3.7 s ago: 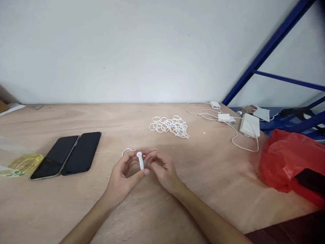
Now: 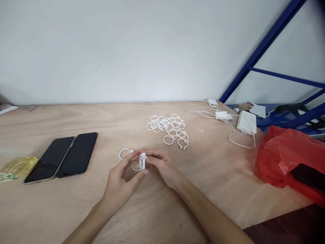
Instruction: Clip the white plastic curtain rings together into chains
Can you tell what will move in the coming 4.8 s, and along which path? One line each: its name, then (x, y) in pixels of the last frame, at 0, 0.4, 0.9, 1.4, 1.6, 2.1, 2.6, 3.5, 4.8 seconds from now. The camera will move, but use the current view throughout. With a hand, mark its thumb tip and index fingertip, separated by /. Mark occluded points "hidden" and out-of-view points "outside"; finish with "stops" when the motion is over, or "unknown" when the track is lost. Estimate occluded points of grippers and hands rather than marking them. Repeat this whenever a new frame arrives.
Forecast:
white plastic curtain ring: (168, 140) (168, 140) (168, 140) (151, 144) (136, 156) (139, 160) (140, 164) (137, 157) hidden
white plastic curtain ring: (183, 143) (183, 143) (183, 143) (183, 143) (183, 143) (183, 143) (183, 143) (181, 143) (158, 156)
left hand: (144, 169)/(140, 152) (142, 169)/(142, 156) (140, 167)/(142, 153) (140, 165)/(140, 154) (138, 163)/(141, 156) (142, 167)/(138, 153) (142, 170)/(140, 156) (134, 162)/(133, 149) (146, 148)/(147, 146)
right hand: (144, 156)/(140, 154) (143, 156)/(139, 156) (158, 147)/(155, 145) (157, 148)/(152, 147) (144, 159)/(141, 161) (148, 151)/(143, 150) (145, 155)/(142, 157) (178, 147)/(178, 146) (157, 157)/(154, 156)

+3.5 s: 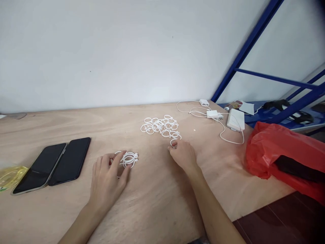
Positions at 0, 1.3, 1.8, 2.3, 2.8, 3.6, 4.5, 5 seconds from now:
white plastic curtain ring: (174, 143) (148, 156) (149, 164) (138, 162) (140, 163) hidden hidden hidden
white plastic curtain ring: hidden (174, 141) (174, 141) (174, 141) (174, 141) (161, 144) (144, 166) (140, 167)
left hand: (128, 164)/(126, 151) (138, 150)/(140, 147) (151, 167)/(149, 156) (143, 165)/(144, 154) (144, 166)/(145, 155) (135, 161)/(135, 149) (147, 167)/(145, 160) (142, 166)/(146, 162)
right hand: (171, 147)/(172, 146) (148, 157)/(146, 157) (149, 156)/(149, 149) (145, 153)/(141, 155) (147, 151)/(144, 155) (159, 150)/(157, 150) (145, 155)/(141, 158) (142, 157)/(139, 160)

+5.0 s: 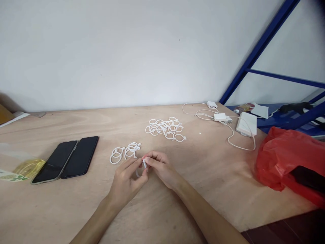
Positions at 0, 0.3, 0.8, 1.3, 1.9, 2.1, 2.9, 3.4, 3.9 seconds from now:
white plastic curtain ring: (142, 167) (139, 163) (139, 159) stops
white plastic curtain ring: (179, 138) (179, 138) (179, 143) (137, 158) (145, 159) (147, 161) (144, 165) (141, 172) (146, 173)
left hand: (144, 167)/(148, 163) (141, 164)/(146, 153) (142, 163)/(146, 153) (138, 160)/(145, 169) (147, 166)/(146, 153) (147, 168)/(147, 151) (146, 168)/(150, 164) (141, 164)/(146, 160) (142, 168)/(143, 167)
right hand: (144, 158)/(142, 160) (166, 147)/(164, 141) (179, 146)/(175, 143) (143, 163)/(139, 157) (147, 165)/(151, 162) (152, 154)/(150, 150) (146, 154)/(148, 162) (167, 146)/(165, 141) (170, 147)/(169, 147)

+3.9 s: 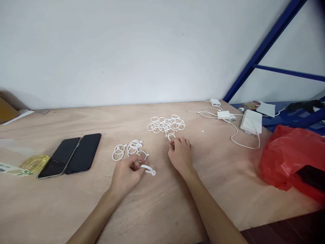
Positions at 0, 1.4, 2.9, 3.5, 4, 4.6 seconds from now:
white plastic curtain ring: (148, 169) (138, 157) hidden hidden hidden hidden
white plastic curtain ring: hidden (179, 133) (173, 138) (176, 140) (178, 142) (188, 139)
white plastic curtain ring: hidden (173, 142) (172, 139) (169, 142) (172, 144) (185, 145)
left hand: (144, 165)/(145, 164) (144, 157)/(143, 155) (145, 160)/(148, 158) stops
right hand: (173, 145)/(171, 144) (182, 134)/(182, 134) (176, 138)/(173, 137) (175, 142)/(173, 139) (178, 141)/(179, 144) (185, 139)/(186, 142)

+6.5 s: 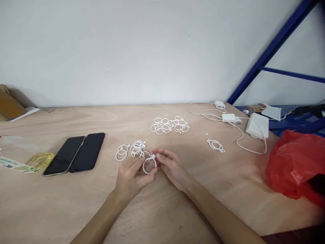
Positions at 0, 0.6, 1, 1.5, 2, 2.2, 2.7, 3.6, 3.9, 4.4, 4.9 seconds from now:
white plastic curtain ring: (218, 146) (218, 146) (217, 142) (205, 138) (206, 138) (208, 138) (193, 145) (152, 166) (151, 169) (150, 159) hidden
white plastic curtain ring: (214, 144) (214, 144) (206, 142) (196, 139) (201, 143) (200, 142) (196, 148) (196, 148) (196, 148) (184, 145) (182, 144)
left hand: (153, 166)/(149, 161) (151, 165)/(151, 156) (149, 162)/(150, 145) (149, 162)/(151, 150) (150, 163)/(153, 152) (151, 163)/(153, 152) (151, 164)/(154, 153) (155, 167)/(153, 161) (156, 168)/(152, 171) (150, 163)/(150, 147) (146, 162)/(148, 152)
right hand: (155, 155)/(152, 155) (165, 148)/(162, 150) (208, 144)/(207, 136) (208, 133)/(209, 130) (210, 132)/(215, 131) (213, 131)/(217, 130) unknown

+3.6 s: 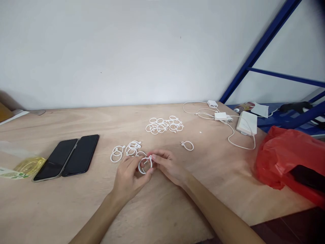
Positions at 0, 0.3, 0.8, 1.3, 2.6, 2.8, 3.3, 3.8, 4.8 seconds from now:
white plastic curtain ring: (146, 165) (145, 168) (144, 159) hidden hidden hidden hidden hidden hidden
white plastic curtain ring: (188, 146) (188, 146) (178, 144) (176, 142) (147, 166) (151, 168) stops
white plastic curtain ring: hidden hidden hidden hidden hidden hidden (174, 130) (171, 135) (145, 161)
left hand: (150, 167)/(148, 161) (150, 167)/(147, 170) (145, 163)/(145, 147) (141, 162)/(144, 152) (150, 170)/(153, 156) (149, 170)/(152, 153) (150, 171)/(155, 157) (150, 170)/(154, 157) (150, 164)/(147, 155)
right hand: (152, 155)/(148, 155) (150, 156)/(150, 163) (172, 144)/(171, 142) (173, 143)/(171, 142) (153, 157)/(152, 154) (168, 144)/(165, 140) (170, 141)/(171, 134) (169, 143)/(168, 137) (151, 158)/(145, 155)

